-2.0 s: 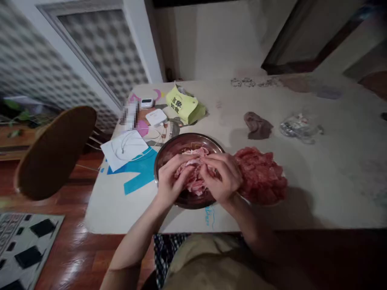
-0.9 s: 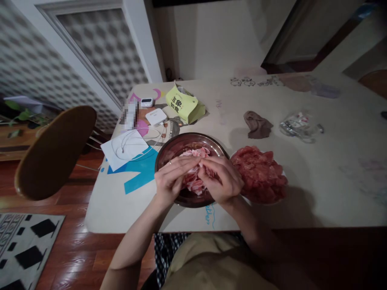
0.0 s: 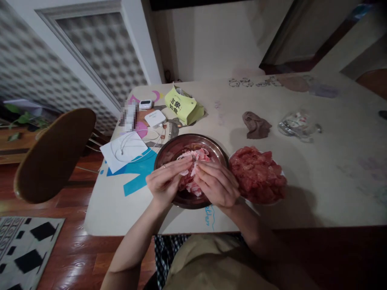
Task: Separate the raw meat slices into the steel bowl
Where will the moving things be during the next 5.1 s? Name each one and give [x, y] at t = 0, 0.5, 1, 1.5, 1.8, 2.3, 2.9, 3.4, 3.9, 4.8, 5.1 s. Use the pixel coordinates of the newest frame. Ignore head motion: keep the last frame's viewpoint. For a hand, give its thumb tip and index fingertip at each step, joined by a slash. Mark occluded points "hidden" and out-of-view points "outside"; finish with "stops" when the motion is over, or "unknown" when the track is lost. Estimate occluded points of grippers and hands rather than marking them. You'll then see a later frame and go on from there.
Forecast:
fatty raw meat slice: [193, 167] [196, 164] [196, 164] [193, 157] [187, 151] [192, 157] [191, 154] [195, 157] stops
left hand: [184, 169]/[193, 165] [182, 167]/[183, 166] [191, 170]/[189, 165] [182, 170]/[187, 165] [183, 174]/[191, 173] [188, 179]/[190, 186] [184, 181]/[193, 175] [187, 186]/[195, 182] [188, 186]/[193, 182] [189, 187]/[195, 183] [185, 174]/[190, 168]
right hand: [196, 175]/[193, 170] [195, 172]/[196, 163] [200, 172]/[199, 166] [195, 169]/[196, 157] [198, 171]/[193, 162] [197, 176]/[194, 173] [198, 177]/[193, 167] [198, 180]/[194, 174] [198, 183]/[194, 176] [201, 174]/[194, 172] [201, 172]/[192, 170]

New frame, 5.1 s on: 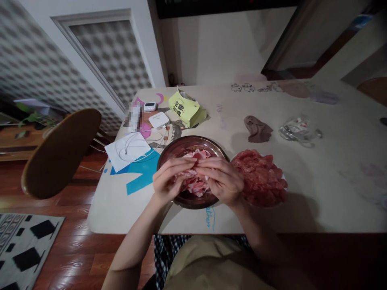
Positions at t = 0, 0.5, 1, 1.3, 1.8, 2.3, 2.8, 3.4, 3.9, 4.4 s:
fatty raw meat slice: [197, 160] [196, 158] [194, 157] [193, 155] [197, 154] [198, 151] [194, 153] [190, 154] [189, 159] [189, 164]
left hand: [188, 174]/[193, 168] [191, 183]/[199, 178] [190, 185]/[199, 180] [186, 182]/[196, 175] [193, 175]/[193, 150] [194, 172]/[197, 155] [193, 171]/[186, 148] [191, 169]/[198, 153] [191, 171]/[188, 153] [192, 168]/[192, 155]
right hand: [203, 173]/[195, 170] [201, 171]/[198, 172] [202, 167]/[201, 169] [201, 167]/[199, 164] [204, 172]/[200, 164] [203, 168]/[197, 162] [201, 168]/[195, 164] [198, 171]/[191, 166] [200, 170]/[196, 165] [199, 173]/[193, 164]

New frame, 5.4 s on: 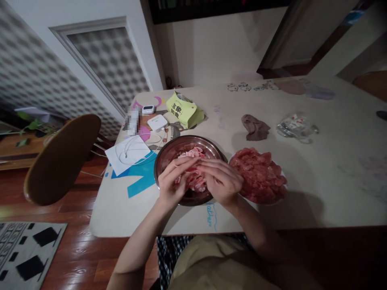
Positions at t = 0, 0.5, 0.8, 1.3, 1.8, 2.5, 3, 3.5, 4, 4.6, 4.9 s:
fatty raw meat slice: [192, 169] [189, 169] [188, 170] [188, 170] [181, 165] [178, 160] [184, 157] [184, 161] [187, 168] [188, 172] [189, 174]
left hand: [189, 170]/[197, 159] [186, 171]/[187, 155] [186, 169]/[191, 161] [185, 171]/[192, 173] [187, 166]/[183, 161] [181, 159]/[176, 153] [190, 164]/[180, 148] [186, 162]/[179, 156] [186, 167]/[188, 164] [185, 169]/[188, 167] [187, 173]/[191, 172]
right hand: [206, 168]/[194, 167] [200, 171]/[193, 161] [198, 173]/[193, 163] [209, 160]/[201, 155] [221, 152]/[215, 146] [196, 165]/[195, 152] [196, 166]/[193, 151] [197, 165]/[191, 163] [199, 165]/[196, 168] [202, 166]/[198, 169] [204, 164]/[200, 167]

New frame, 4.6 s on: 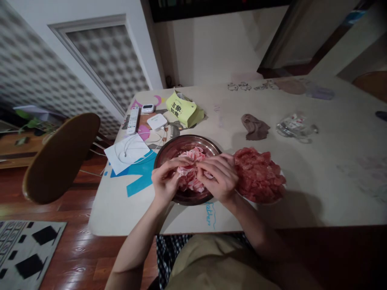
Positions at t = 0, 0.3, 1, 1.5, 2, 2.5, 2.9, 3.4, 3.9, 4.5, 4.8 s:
fatty raw meat slice: [187, 171] [188, 173] [185, 163] [188, 165] [184, 162] [183, 162] [179, 157] [182, 157] [187, 157] [190, 170] [190, 170]
left hand: [184, 168]/[187, 167] [186, 172]/[190, 171] [192, 172]/[185, 149] [194, 172]/[189, 150] [192, 169]/[186, 145] [188, 169]/[187, 150] [187, 165]/[180, 142] [186, 167]/[182, 143] [188, 166]/[186, 147] [184, 168]/[192, 168] [185, 170]/[192, 169]
right hand: [201, 165]/[197, 168] [203, 163]/[199, 166] [195, 171]/[191, 168] [202, 162]/[199, 162] [199, 165]/[196, 164] [202, 164]/[198, 161] [212, 156]/[209, 154] [194, 165]/[189, 161] [195, 165]/[191, 162] [197, 169]/[193, 168] [196, 172]/[193, 170]

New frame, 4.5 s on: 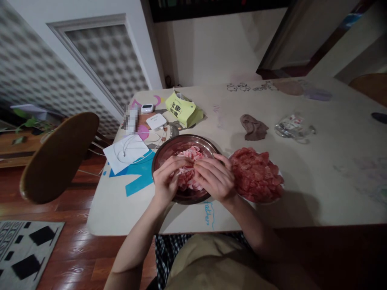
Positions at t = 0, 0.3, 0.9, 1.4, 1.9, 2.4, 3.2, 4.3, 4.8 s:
fatty raw meat slice: [189, 169] [189, 169] [199, 156] [188, 152] [187, 149] [183, 150] [176, 140] [183, 146] [186, 147]
left hand: [183, 168]/[192, 167] [184, 170]/[192, 169] [191, 156]/[203, 156] [178, 159]/[190, 156] [180, 147]/[186, 147] [183, 145]/[175, 134] [176, 151]/[177, 136] [181, 152]/[190, 130] [181, 154]/[192, 132]
right hand: [196, 168]/[192, 168] [195, 172]/[192, 170] [202, 162]/[198, 162] [194, 164]/[189, 163] [196, 155]/[189, 152] [195, 147]/[187, 147] [187, 144]/[180, 140] [190, 141]/[187, 144] [195, 136]/[192, 142]

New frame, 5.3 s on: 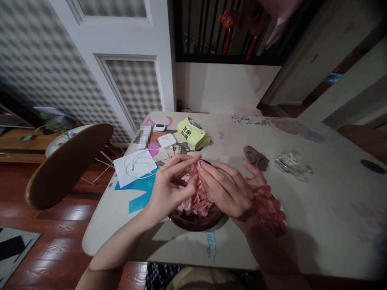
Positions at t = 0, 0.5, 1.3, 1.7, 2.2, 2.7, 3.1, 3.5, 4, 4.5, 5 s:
left hand: [196, 177]/[202, 156] [192, 176]/[199, 156] [196, 173]/[200, 154] [197, 177]/[203, 168] [190, 180]/[200, 169] [199, 185]/[206, 174] [201, 186]/[206, 175] [201, 181]/[206, 176] [197, 180]/[205, 172] [199, 176]/[204, 174] [198, 176]/[204, 175]
right hand: [203, 176]/[198, 171] [201, 171]/[199, 170] [206, 169]/[203, 172] [207, 170]/[204, 173] [203, 179]/[202, 176] [208, 175]/[205, 175] [202, 181]/[201, 180] [202, 182]/[199, 181] [203, 178]/[200, 175] [203, 183]/[199, 180] [206, 179]/[204, 180]

